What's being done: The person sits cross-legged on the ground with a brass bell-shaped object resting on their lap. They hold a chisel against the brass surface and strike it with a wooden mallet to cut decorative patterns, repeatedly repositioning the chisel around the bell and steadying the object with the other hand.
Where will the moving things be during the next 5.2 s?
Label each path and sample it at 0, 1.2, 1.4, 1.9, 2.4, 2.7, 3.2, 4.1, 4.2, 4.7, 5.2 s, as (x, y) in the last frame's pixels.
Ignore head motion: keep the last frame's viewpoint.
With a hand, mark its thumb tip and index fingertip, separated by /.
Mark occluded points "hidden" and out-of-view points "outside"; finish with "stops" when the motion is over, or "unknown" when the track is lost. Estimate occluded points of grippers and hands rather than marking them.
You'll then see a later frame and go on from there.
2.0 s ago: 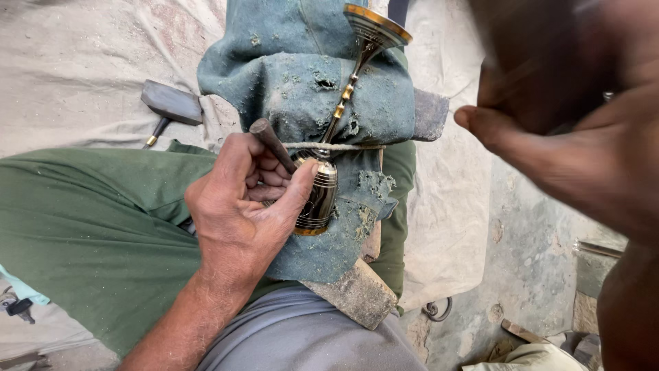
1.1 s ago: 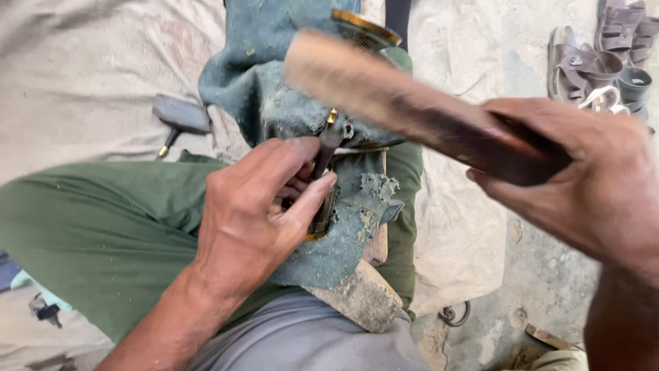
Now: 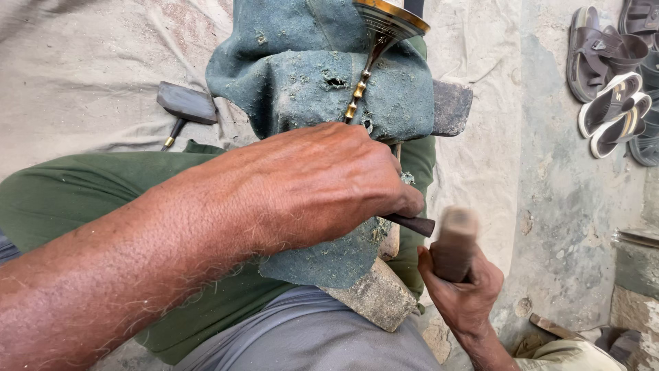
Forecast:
wooden mallet stick: (454, 245) (606, 63) (497, 90) (487, 180) (584, 144) (509, 93) (389, 67) (351, 139) (334, 166) (333, 161) (454, 221)
dark metal chisel: (408, 222) (326, 147) (331, 161) (392, 162) (385, 160) (347, 132) (288, 144) (240, 183) (253, 182) (274, 199) hidden
left hand: (377, 199)/(418, 213) (334, 185)/(318, 143) (345, 184)/(333, 146) (364, 194)/(397, 145) (361, 190)/(390, 147) (344, 173)/(343, 118) (319, 166)/(285, 143) (263, 189)/(244, 172) (263, 188)/(252, 164) (279, 176)/(275, 158) (244, 187)/(240, 173)
right hand: (422, 253)/(439, 250) (529, 162)/(537, 129) (510, 185)/(531, 151) (451, 240)/(476, 211) (492, 225)/(516, 178) (514, 159)/(527, 96) (468, 72)/(439, 29) (403, 203)/(408, 153) (389, 225)/(393, 184) (359, 230)/(344, 195) (384, 209)/(401, 199)

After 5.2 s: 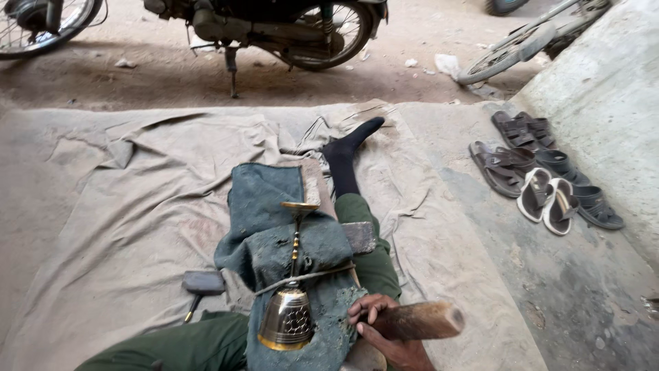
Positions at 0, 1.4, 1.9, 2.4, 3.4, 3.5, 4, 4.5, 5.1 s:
wooden mallet stick: (414, 322) (401, 354) (402, 355) (434, 312) (406, 311) (422, 308) (404, 335) (425, 318) (390, 296)
dark metal chisel: hidden hidden (244, 343) (310, 279) (337, 281) (335, 282) (349, 298) (341, 289) (329, 285)
left hand: (241, 333)/(238, 322) (338, 362)/(338, 365) (282, 335)/(279, 313) (305, 310)/(303, 276) (320, 303)/(331, 275) (319, 304)/(330, 275) (314, 304)/(342, 290) (324, 309)/(341, 279) (318, 305)/(329, 275)
right hand: (357, 327)/(366, 314) (407, 330)/(397, 307) (395, 343)/(387, 335) (419, 336)/(424, 298) (392, 356)/(398, 334) (395, 349)/(402, 328) outside/(399, 364) (400, 366)/(409, 345) (406, 333)/(409, 305)

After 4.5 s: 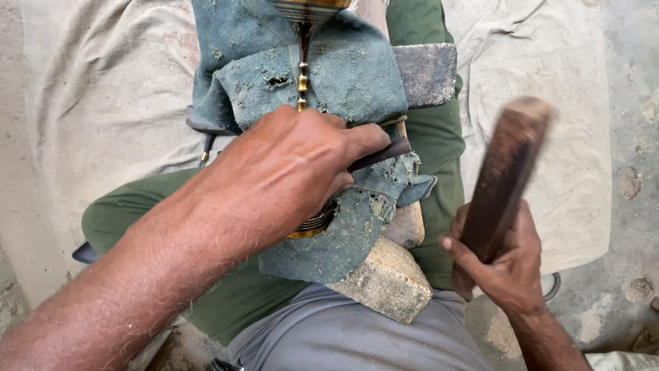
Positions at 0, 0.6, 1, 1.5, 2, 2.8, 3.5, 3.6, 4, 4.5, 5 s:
wooden mallet stick: (500, 194) (454, 158) (528, 55) (579, 61) (539, 119) (483, 208) (480, 141) (589, 74) (433, 59) (409, 71) (363, 142)
dark metal chisel: (379, 156) (360, 150) (309, 138) (327, 143) (362, 147) (379, 179) (346, 148) (337, 134) (296, 129) (270, 152) (262, 184)
bell-shaped brass goblet: (302, 101) (302, 101) (302, 101) (302, 101) (302, 101) (302, 101) (302, 101) (302, 101) (302, 101) (302, 101) (292, 150)
left hand: (349, 184)/(382, 139) (339, 179)/(361, 134) (322, 176)/(306, 125) (326, 178)/(314, 129) (337, 183)/(355, 138) (339, 191)/(385, 169) (327, 181)/(347, 128) (324, 177)/(335, 119) (309, 175)/(287, 120) (292, 171)/(254, 145) (264, 202)/(253, 174)
right hand: (446, 243)/(464, 221) (465, 209)/(481, 173) (486, 135)/(494, 47) (492, 142)/(509, 91) (478, 202)/(496, 187) (434, 239)/(448, 232) (490, 194)/(503, 150) (500, 169)/(523, 140) (498, 108)/(481, 49) (465, 80)/(453, 20) (374, 218)/(351, 160)

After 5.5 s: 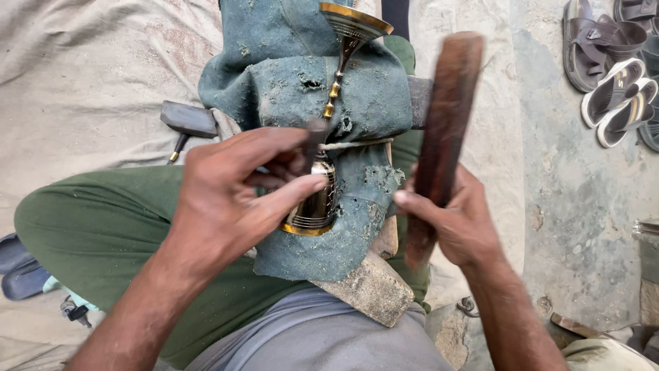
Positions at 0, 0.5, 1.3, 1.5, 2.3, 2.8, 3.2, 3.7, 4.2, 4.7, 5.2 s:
wooden mallet stick: (443, 146) (458, 193) (465, 238) (456, 236) (457, 122) (497, 71) (493, 108) (502, 118) (498, 105) (397, 126) (521, 117)
dark metal chisel: (311, 147) (378, 146) (404, 204) (402, 208) (359, 146) (306, 139) (350, 137) (356, 141) (325, 147) (301, 165) (216, 229)
left hand: (315, 183)/(313, 131) (357, 181)/(377, 137) (375, 191)/(381, 199) (369, 192)/(381, 202) (341, 181)/(349, 137) (321, 173)/(303, 135) (347, 177)/(349, 124) (344, 175)/(352, 124) (333, 177)/(320, 137) (326, 177)/(301, 155) (281, 197)/(245, 188)
right hand: (394, 200)/(411, 178) (411, 241)/(423, 220) (415, 248)/(427, 239) (412, 249)/(427, 236) (468, 160)/(476, 135) (469, 101)/(478, 47) (466, 170)/(479, 141) (474, 165)/(484, 142) (484, 135)/(477, 95) (493, 138)/(492, 97) (489, 159)/(515, 129)

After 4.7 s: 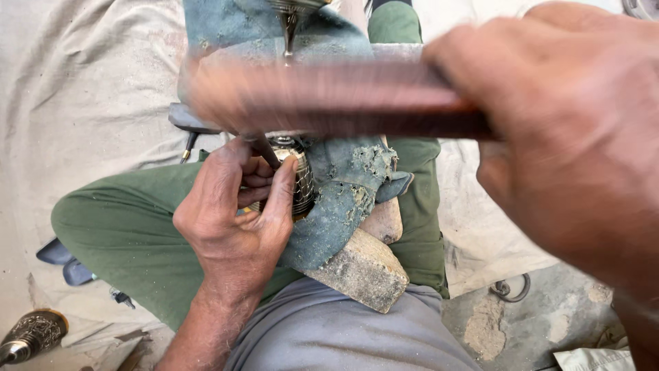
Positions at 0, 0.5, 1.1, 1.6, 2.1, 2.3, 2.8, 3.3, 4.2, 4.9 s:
wooden mallet stick: (345, 98) (509, 68) (461, 178) (470, 122) (479, 207) (499, 229) (445, 257) (517, 173) (444, 74) (306, 42)
dark metal chisel: (264, 150) (168, 220) (286, 137) (333, 131) (371, 179) (367, 195) (355, 230) (334, 147) (295, 137) (253, 151)
left hand: (293, 161)/(260, 140) (236, 185)/(196, 179) (296, 171)/(279, 126) (319, 169)/(329, 122) (321, 170)/(362, 171) (330, 177)/(358, 188) (329, 203)/(331, 213) (318, 182)/(346, 134) (298, 174)/(292, 125) (279, 170)/(246, 140)
right hand: (459, 98)/(445, 48) (477, 123)/(501, 84) (430, 216)/(442, 186) (425, 194)/(447, 169) (417, 234)/(431, 231) (425, 227)/(437, 222) (425, 213)/(440, 217) (434, 225)/(471, 183) (450, 156)/(454, 110) (403, 105)/(359, 32)

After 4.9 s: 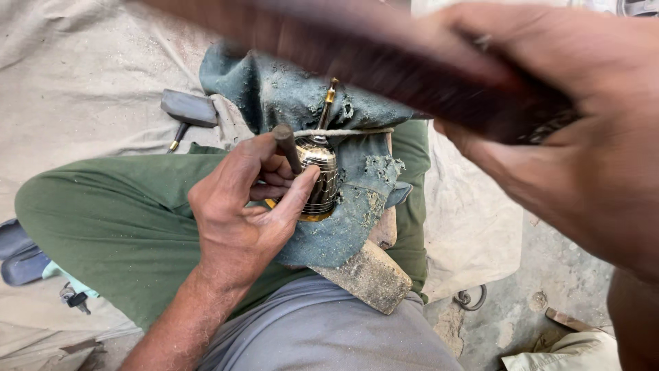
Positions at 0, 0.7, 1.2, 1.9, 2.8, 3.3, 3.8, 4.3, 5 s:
wooden mallet stick: (381, 60) (473, 118) (464, 183) (473, 255) (463, 182) (422, 140) (373, 94) (380, 87) (411, 103)
dark metal chisel: (289, 150) (351, 136) (381, 170) (389, 214) (364, 165) (349, 158) (304, 152) (294, 159) (341, 152)
left hand: (311, 171)/(285, 139) (345, 173)/(348, 124) (347, 186)/(373, 163) (354, 197)/(375, 200) (338, 193)/(362, 152) (335, 188)/(343, 147) (315, 184)/(299, 144) (317, 180)/(296, 144) (337, 185)/(335, 142)
right hand: (456, 126)/(436, 60) (445, 178)/(454, 138) (427, 230)/(439, 213) (416, 234)/(428, 235) (444, 222)/(453, 209) (466, 172)/(466, 153) (475, 135)/(466, 91) (476, 128)/(473, 75) (467, 156)/(467, 134)

